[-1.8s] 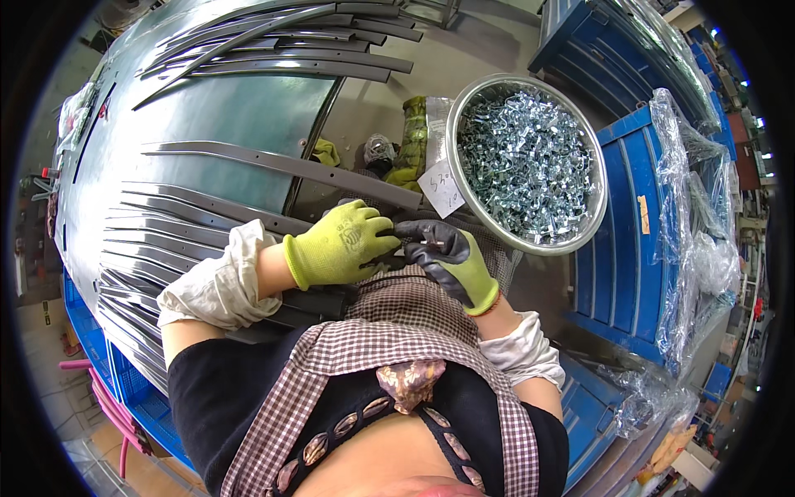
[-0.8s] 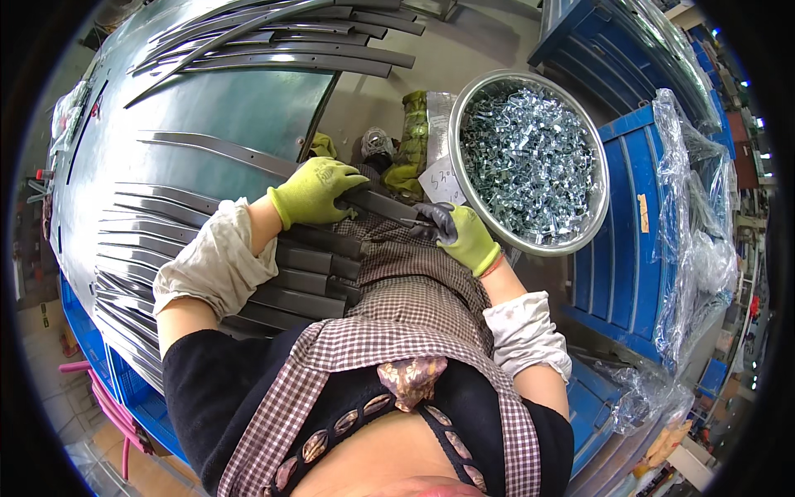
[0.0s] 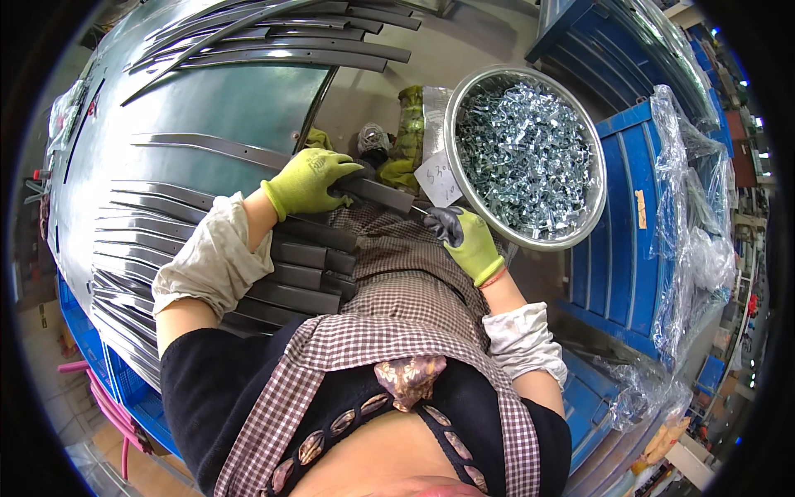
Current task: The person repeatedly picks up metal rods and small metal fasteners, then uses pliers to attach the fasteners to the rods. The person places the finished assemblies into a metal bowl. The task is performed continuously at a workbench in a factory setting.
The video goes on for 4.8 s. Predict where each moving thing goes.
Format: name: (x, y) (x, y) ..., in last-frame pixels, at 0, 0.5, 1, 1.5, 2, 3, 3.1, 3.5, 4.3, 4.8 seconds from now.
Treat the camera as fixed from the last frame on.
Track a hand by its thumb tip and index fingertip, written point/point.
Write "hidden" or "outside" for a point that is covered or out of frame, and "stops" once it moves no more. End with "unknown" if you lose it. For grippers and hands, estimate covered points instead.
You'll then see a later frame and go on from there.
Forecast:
long curved dark metal strip: (273, 159) (272, 160) (272, 158) (231, 262) hidden hidden hidden hidden hidden hidden
long curved dark metal strip: (214, 37) (214, 37) (214, 37) (214, 37) (223, 36) (265, 133) (266, 134) (269, 135) (269, 135) (275, 147)
small silver metal clip: hidden hidden hidden hidden hidden (537, 174) (537, 174) (423, 220) (414, 221) (410, 209)
left hand: (343, 205)/(359, 170) (342, 201)/(358, 169) (349, 200)/(369, 172) (290, 267)/(308, 234) (277, 31)/(267, 4) (329, 167)/(346, 129) (337, 169)/(355, 132) (386, 244)/(410, 216) (361, 204)/(391, 177) (351, 198)/(371, 167)
right hand: (443, 232)/(430, 215) (428, 222)/(422, 214) (428, 227)/(430, 213) (516, 164)/(539, 135) (530, 157)/(530, 147) (529, 170)/(537, 144) (527, 171)/(535, 145) (425, 254)/(414, 231) (413, 234)/(415, 205) (414, 218)/(413, 195)

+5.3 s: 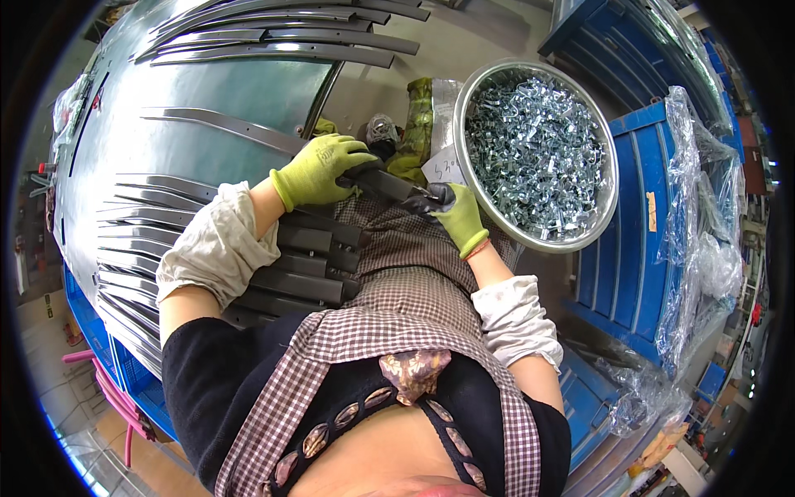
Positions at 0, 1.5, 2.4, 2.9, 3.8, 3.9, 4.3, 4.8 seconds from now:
long curved dark metal strip: (281, 142) (237, 133) (225, 180) stops
long curved dark metal strip: (273, 50) (273, 50) (266, 53) (271, 114) (273, 118) (273, 118) (273, 118) (279, 135)
small silver metal clip: hidden hidden hidden (552, 168) (429, 223) (428, 224) (428, 221) (414, 199)
left hand: (353, 192)/(374, 161) (294, 137)/(298, 108) (259, 71)/(269, 46) (385, 165)/(408, 134) (376, 248)/(404, 240) (376, 246)/(408, 239) (375, 223)/(406, 202) (354, 185)/(374, 154)
right hand: (419, 205)/(426, 188) (527, 174)/(529, 152) (537, 183)/(538, 180) (549, 172)/(545, 160) (410, 264)/(410, 220) (412, 261)/(410, 221) (419, 245)/(420, 208) (424, 209)/(419, 179)

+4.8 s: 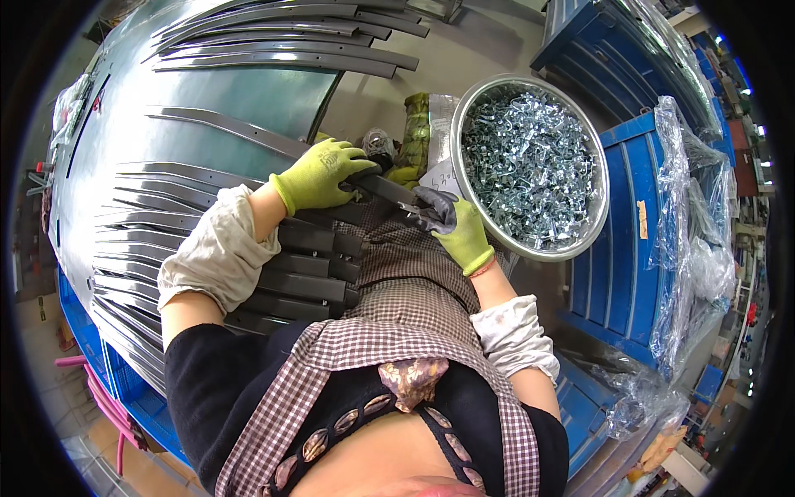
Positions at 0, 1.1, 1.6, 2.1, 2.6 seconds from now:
long curved dark metal strip: (283, 145) (279, 148) (274, 150) (256, 150) (210, 258)
left hand: (354, 196)/(374, 166) (352, 198)/(372, 169) (349, 199)/(367, 173) (337, 190)/(352, 159) (300, 174)/(320, 147)
right hand: (421, 220)/(418, 191) (440, 239)/(429, 219) (423, 232)/(416, 215) (505, 193)/(523, 178) (540, 174)/(543, 163)

